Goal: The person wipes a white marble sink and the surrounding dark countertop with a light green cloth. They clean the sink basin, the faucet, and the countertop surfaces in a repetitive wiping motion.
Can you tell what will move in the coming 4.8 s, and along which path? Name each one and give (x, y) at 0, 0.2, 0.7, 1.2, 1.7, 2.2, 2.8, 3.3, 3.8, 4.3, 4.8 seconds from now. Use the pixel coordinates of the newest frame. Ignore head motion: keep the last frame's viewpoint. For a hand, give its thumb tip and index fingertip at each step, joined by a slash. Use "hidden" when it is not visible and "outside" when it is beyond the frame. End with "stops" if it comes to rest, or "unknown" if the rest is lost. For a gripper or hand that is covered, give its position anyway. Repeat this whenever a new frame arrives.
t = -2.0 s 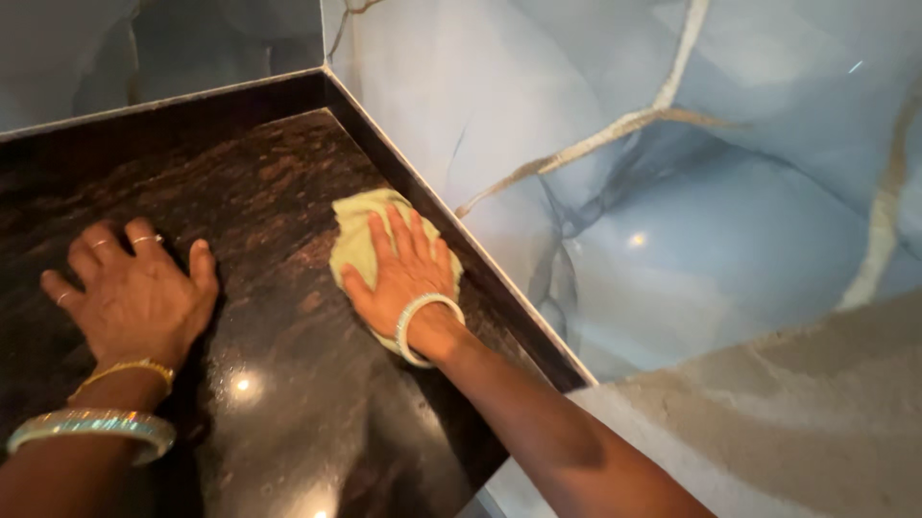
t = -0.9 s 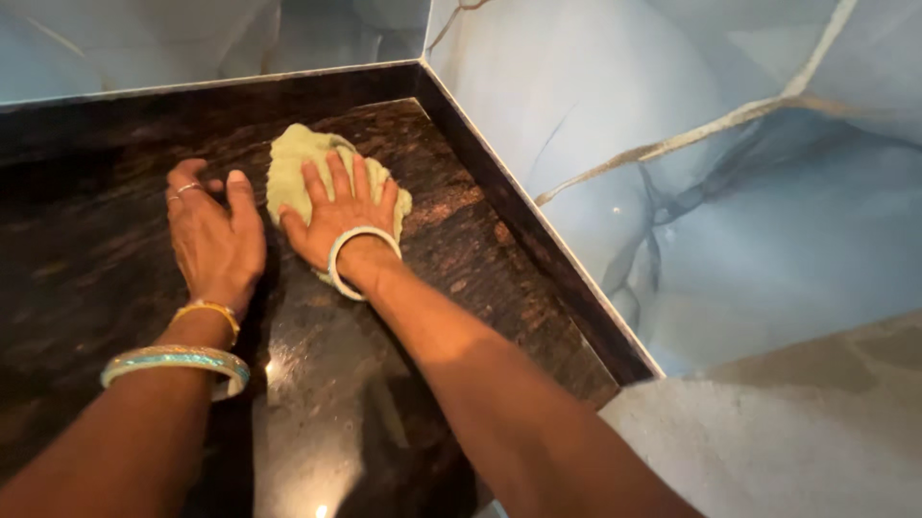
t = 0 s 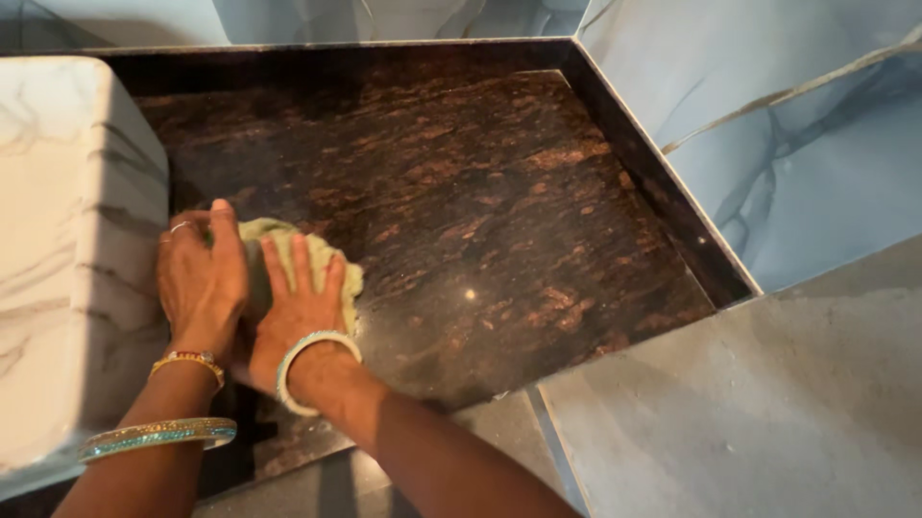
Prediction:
light green cloth: (300, 276) (328, 315) (451, 293) (602, 283) (574, 296) (374, 259) (332, 138) (244, 120) outside outside outside
left hand: (218, 205)/(208, 219) (263, 228)/(242, 237) (400, 263)/(376, 237) (415, 265)/(385, 231) (405, 249)/(385, 230) (303, 201)/(299, 196) (265, 170)/(247, 158) (182, 101)/(136, 45) (78, 55)/outside (98, 95)/(3, 64) (75, 108)/outside
right hand: (240, 351)/(267, 309) (231, 407)/(244, 340) (405, 340)/(414, 272) (559, 287)/(582, 245) (521, 299)/(559, 256) (320, 320)/(331, 257) (280, 159)/(298, 110) (251, 162)/(209, 125) outside (97, 46)/(15, 24) outside

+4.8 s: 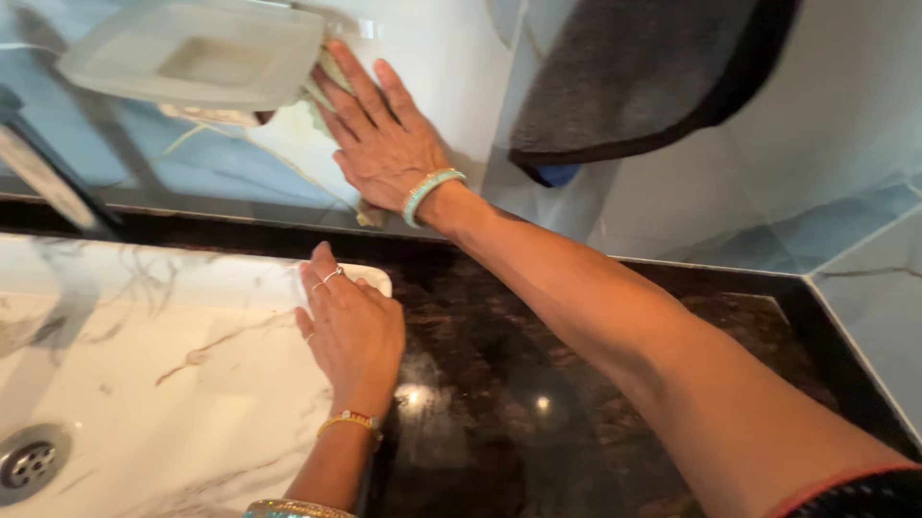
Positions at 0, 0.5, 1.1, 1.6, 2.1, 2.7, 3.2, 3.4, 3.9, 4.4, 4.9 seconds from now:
light green cloth: (331, 101) (363, 188) (275, 132) (103, 109) (254, 214) (216, 208) (199, 202) (211, 212) (416, 233) (160, 170) (344, 215)
left hand: (361, 285)/(322, 249) (293, 227)/(276, 208) (254, 242)/(210, 206) (153, 196)/(140, 177) (173, 225)/(138, 168) (178, 217)/(159, 158) (164, 210)/(142, 148) (135, 209)/(117, 147) (177, 186)/(138, 188) (194, 218)/(137, 181) (201, 202)/(180, 208)
right hand: (334, 155)/(318, 92) (406, 227)/(387, 206) (343, 180)/(308, 143) (193, 144)/(139, 122) (312, 215)/(272, 219) (276, 234)/(233, 224) (244, 222)/(208, 230) (296, 224)/(240, 238) (480, 248)/(436, 238) (232, 208)/(152, 187) (413, 245)/(362, 227)

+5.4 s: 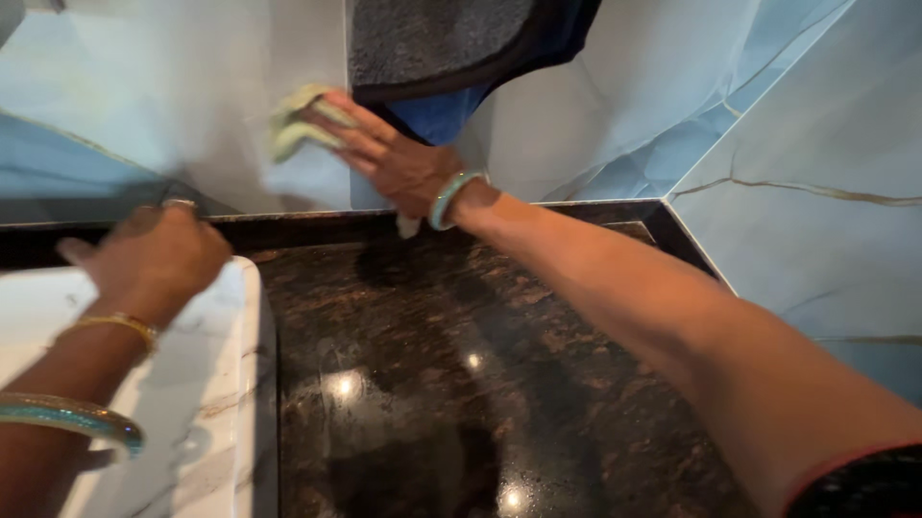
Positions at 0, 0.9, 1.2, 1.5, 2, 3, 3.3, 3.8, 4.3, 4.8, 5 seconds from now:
light green cloth: (314, 127) (575, 106) (583, 88) (461, 138) (659, 98) (664, 123) (655, 133) (731, 48) (625, 170) (498, 210) (449, 218)
left hand: (200, 234)/(189, 232) (323, 249)/(303, 211) (415, 249)/(431, 206) (447, 184)/(439, 156) (437, 151)/(411, 170) (565, 149)/(624, 58) (544, 135)/(611, 57) (552, 142)/(571, 56) (537, 145)/(583, 77) (501, 204)/(542, 140) (433, 240)/(419, 169)
right hand: (380, 150)/(331, 140) (549, 156)/(560, 103) (561, 54)/outside (472, 177)/(441, 141) (648, 69)/(733, 34) (698, 102)/(750, 108) (687, 98)/(723, 116) (698, 14)/outside (641, 139)/(652, 168) (526, 177)/(512, 207) (497, 172)/(484, 192)

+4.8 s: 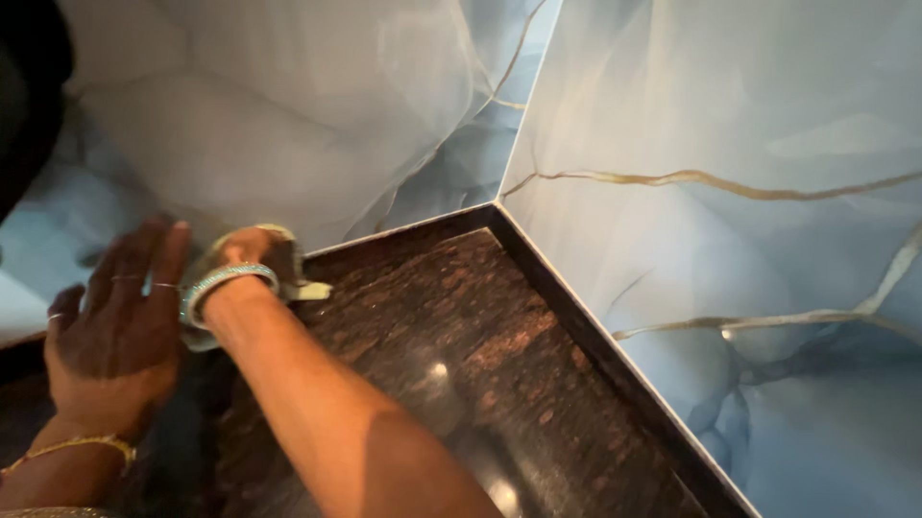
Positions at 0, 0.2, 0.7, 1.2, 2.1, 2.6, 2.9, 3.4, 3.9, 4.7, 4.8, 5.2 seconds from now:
light green cloth: (259, 276) (187, 308) (235, 341) (184, 360) outside outside hidden hidden hidden outside outside outside
left hand: (169, 308)/(177, 226) (137, 357)/(79, 280) (107, 455)/(53, 417) (65, 455)/outside outside outside unknown
right hand: (275, 234)/(287, 264) (229, 241)/(239, 259) (147, 392)/(131, 343) (81, 424)/(56, 381) outside unknown

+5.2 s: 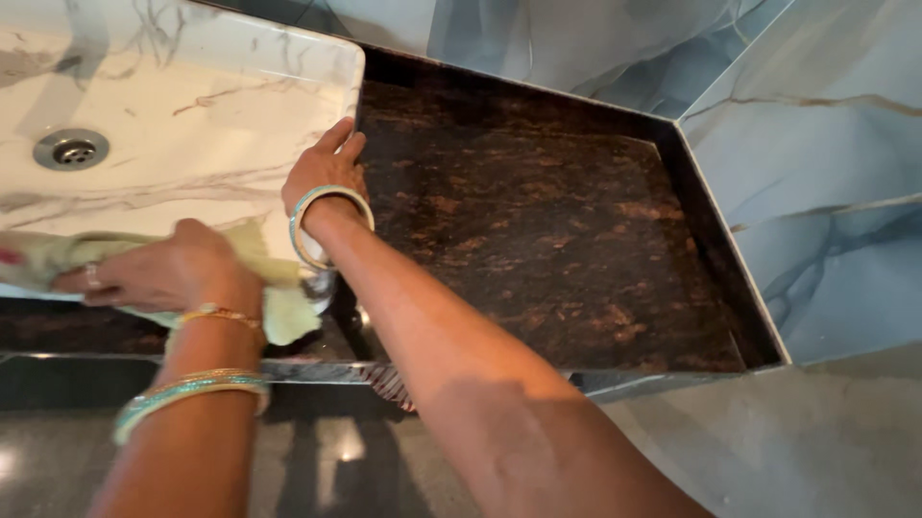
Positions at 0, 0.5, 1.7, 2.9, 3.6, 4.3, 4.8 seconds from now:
light green cloth: (180, 273) (150, 261) (71, 259) (135, 259) outside outside outside
left hand: (171, 231)/(53, 285) (138, 227)/(63, 260) (84, 217)/outside (162, 208)/outside outside outside outside
right hand: (308, 175)/(359, 120) (247, 157)/(250, 116) (215, 189)/(255, 237) (200, 184)/(269, 232) outside outside outside

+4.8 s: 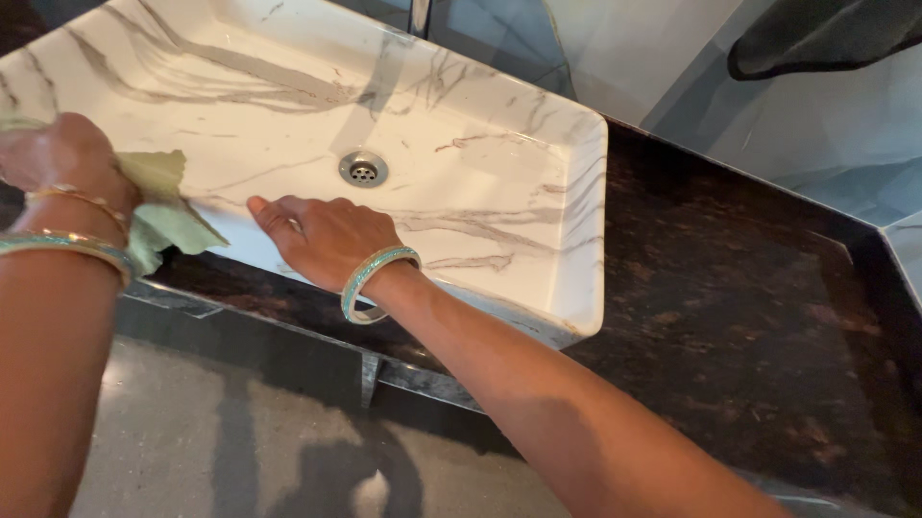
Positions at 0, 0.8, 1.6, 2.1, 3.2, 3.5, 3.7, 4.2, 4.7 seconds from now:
light green cloth: (108, 194) (45, 175) (46, 84) (162, 33) (229, 36) (229, 39) (206, 30) (102, 76) (182, 36)
left hand: (97, 140)/outside (92, 129)/outside (80, 57)/(66, 35) (164, 20)/outside (229, 12)/outside (227, 20)/outside (199, 18)/outside (124, 75)/outside (196, 28)/outside
right hand: (251, 205)/(273, 224) (94, 98)/(146, 158) outside/(77, 58) outside/(112, 38) outside/(65, 64) (14, 21)/(91, 74) (3, 7)/(84, 65) (89, 13)/(120, 71) outside/(176, 32)

